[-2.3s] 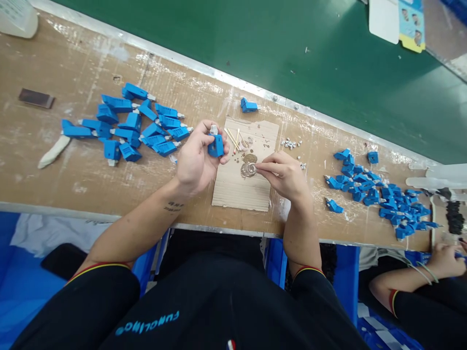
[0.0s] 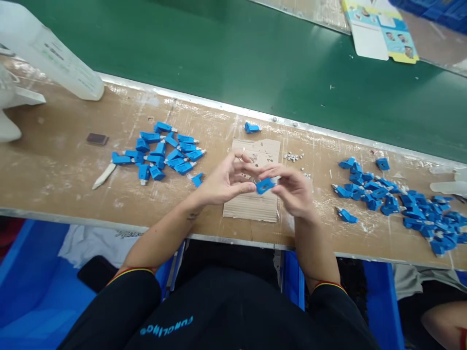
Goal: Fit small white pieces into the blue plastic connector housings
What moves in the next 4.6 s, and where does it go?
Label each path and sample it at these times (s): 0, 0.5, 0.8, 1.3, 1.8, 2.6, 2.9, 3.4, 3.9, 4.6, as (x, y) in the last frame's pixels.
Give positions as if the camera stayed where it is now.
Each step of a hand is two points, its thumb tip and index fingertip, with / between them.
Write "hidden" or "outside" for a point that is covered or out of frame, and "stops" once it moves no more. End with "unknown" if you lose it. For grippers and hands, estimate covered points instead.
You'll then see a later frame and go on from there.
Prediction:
blue plastic connector housing: (195, 155) (200, 153) (210, 143) (229, 161) (245, 184) (230, 163) (234, 166) (235, 166) (248, 176) (249, 170)
small white piece: hidden hidden hidden hidden (254, 185) (262, 181) (261, 180) (261, 180) (269, 177) (262, 172)
left hand: (260, 185)/(243, 163) (213, 152)/(199, 156) (220, 146)/(209, 136) (240, 166)/(231, 153) (263, 190)/(255, 190) (232, 158)/(232, 152) (238, 163)/(237, 155) (241, 163)/(238, 156) (256, 174)/(248, 164) (258, 180)/(254, 168)
right hand: (273, 188)/(266, 178) (300, 172)/(297, 173) (294, 178)/(291, 181) (294, 179)/(292, 182) (256, 189)/(249, 190) (265, 181)/(261, 183) (263, 178)/(260, 183) (262, 178)/(261, 185) (269, 176)/(268, 172) (260, 176)/(258, 174)

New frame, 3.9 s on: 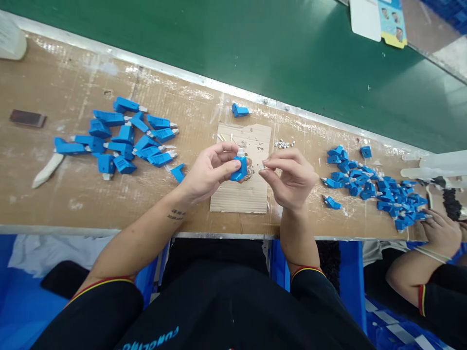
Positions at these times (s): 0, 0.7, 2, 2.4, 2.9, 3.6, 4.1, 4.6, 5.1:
blue plastic connector housing: (238, 169) (239, 162) (248, 167) (249, 174) (347, 156) hidden hidden hidden hidden
blue plastic connector housing: (178, 172) (178, 172) (178, 172) (178, 172) (184, 176) (212, 158) (222, 175) (221, 175) (212, 167)
small white piece: (261, 169) (253, 164) (257, 167) hidden hidden hidden hidden hidden hidden
small white piece: hidden hidden hidden hidden hidden (288, 161) (250, 170) (244, 174) (250, 170)
left hand: (247, 166)/(237, 154) (249, 173)/(244, 159) (252, 178)/(245, 157) (255, 183)/(241, 169) (187, 177)/(193, 179) (214, 140)/(218, 139) (246, 160)/(237, 163) (251, 168)/(239, 178) (226, 158)/(225, 151)
right hand: (261, 169)/(260, 164) (251, 169)/(249, 166) (251, 173)/(252, 157) (249, 176)/(246, 162) (327, 152)/(329, 149) (285, 162)/(281, 163) (250, 172)/(245, 174) (242, 176)/(239, 176) (253, 168)/(248, 170)

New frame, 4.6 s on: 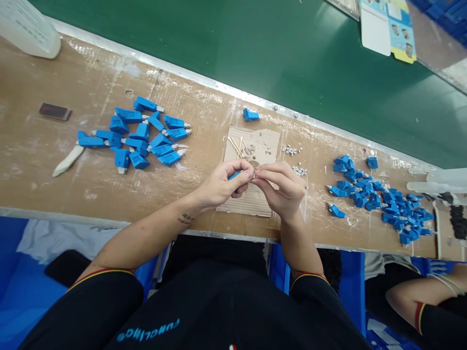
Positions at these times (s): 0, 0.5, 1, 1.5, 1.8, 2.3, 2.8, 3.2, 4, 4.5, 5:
blue plastic connector housing: (236, 175) (225, 167) (225, 157) (251, 175) (253, 178) (252, 178) (250, 182) (255, 190) (348, 168) hidden hidden
blue plastic connector housing: (171, 157) (171, 157) (171, 157) (171, 157) (171, 157) (171, 157) (171, 157) (171, 157) (175, 158) (202, 160) (231, 172)
small white piece: (254, 176) (258, 173) (258, 174) (266, 173) (261, 174) (259, 173) (256, 177) hidden hidden hidden hidden
left hand: (263, 171)/(248, 179) (236, 159)/(236, 152) (234, 152)/(225, 140) (256, 173)/(251, 161) (258, 175)/(251, 163) (258, 175)/(251, 164) (264, 187)/(248, 173) (264, 190)/(250, 175) (198, 164)/(181, 155) (211, 165)/(207, 154) (253, 181)/(235, 173)
right hand: (251, 177)/(249, 177) (261, 171)/(256, 173) (260, 171)/(257, 174) (266, 174)/(262, 172) (261, 176)/(258, 173) (258, 175)/(254, 173) (254, 179)/(252, 184) (257, 195)/(250, 169) (331, 164)/(334, 158) (294, 166)/(290, 166) (287, 171)/(286, 175)

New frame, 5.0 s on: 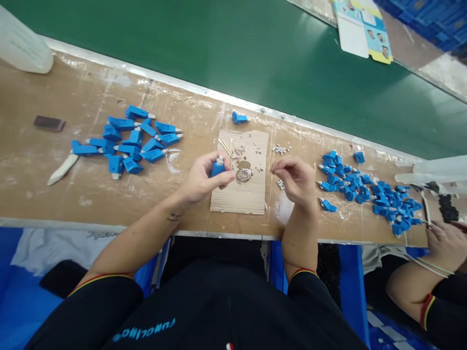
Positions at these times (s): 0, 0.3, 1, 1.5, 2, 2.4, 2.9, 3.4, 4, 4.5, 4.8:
blue plastic connector housing: (217, 170) (220, 180) (220, 181) (209, 161) (207, 162) (212, 162) (229, 174) (232, 172) stops
small white piece: (272, 170) (246, 180) (249, 178) (249, 172) (249, 174) (259, 172) (261, 175) (260, 175) (250, 171) stops
left hand: (241, 178)/(225, 172) (254, 184)/(242, 184) (244, 174)/(236, 175) (214, 154)/(221, 151) (212, 154)/(219, 151) (224, 158)/(228, 149) (241, 178)/(244, 165) (246, 188)/(239, 166) (248, 188)/(247, 164) stops
right hand: (275, 167)/(274, 171) (244, 184)/(247, 181) (250, 181)/(265, 174) (251, 174)/(255, 169) (252, 175)/(251, 170) (257, 174)/(277, 167) (259, 178)/(282, 170) (257, 178)/(282, 171) (249, 175)/(273, 175) (247, 175)/(269, 175) (247, 176)/(267, 177)

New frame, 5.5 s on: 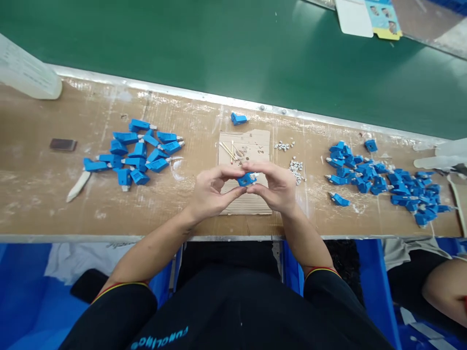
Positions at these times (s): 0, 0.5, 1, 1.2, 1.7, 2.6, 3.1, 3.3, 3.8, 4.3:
blue plastic connector housing: (246, 179) (259, 173) (359, 161) hidden hidden hidden hidden hidden hidden hidden
blue plastic connector housing: (171, 148) (171, 148) (171, 148) (171, 148) (184, 144) (224, 181) (223, 182) (219, 182) (226, 185) (208, 164)
left hand: (251, 192)/(246, 177) (244, 183)/(244, 165) (186, 151)/(177, 146) (191, 148)/(176, 149) (201, 149)/(174, 144) (255, 185)/(245, 185) (254, 183)/(245, 186) (248, 180)/(244, 182) (248, 177)/(239, 181) (209, 159)/(206, 152)
right hand: (244, 192)/(248, 169) (256, 177)/(258, 164) (339, 149)/(341, 146) (285, 169)/(281, 168) (286, 173)/(285, 177) (247, 181)/(246, 186) (247, 185)/(259, 174) (245, 184)/(258, 176) (249, 181)/(264, 173) (254, 175)/(254, 164)

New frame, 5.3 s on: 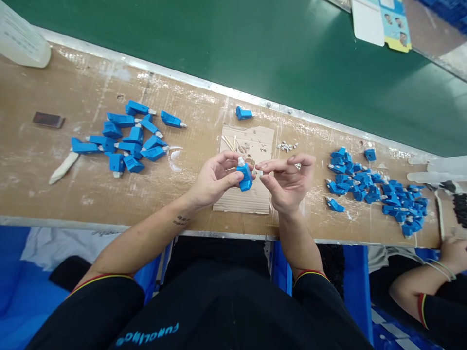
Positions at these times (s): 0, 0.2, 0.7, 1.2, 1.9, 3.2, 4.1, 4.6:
blue plastic connector housing: (244, 176) (242, 178) (247, 175) (244, 177) (243, 176) (259, 172) hidden hidden
blue plastic connector housing: (171, 120) (171, 120) (171, 120) (171, 120) (171, 120) (171, 120) (188, 130) (177, 131)
small white piece: (260, 173) (263, 173) (257, 173) (253, 174) (250, 174) hidden hidden hidden
left hand: (247, 174)/(241, 162) (248, 177)/(236, 163) (250, 184)/(237, 169) (251, 188)/(237, 172) (252, 187)/(237, 172) (238, 171)/(228, 151) (195, 129)/(180, 134) (195, 130)/(185, 126)
right hand: (261, 177)/(285, 165) (262, 177)/(285, 165) (256, 179)/(283, 169) (251, 178)/(275, 169) (249, 179)/(268, 170) (270, 179)/(272, 165) (300, 172)/(296, 170) (308, 169)/(307, 161)

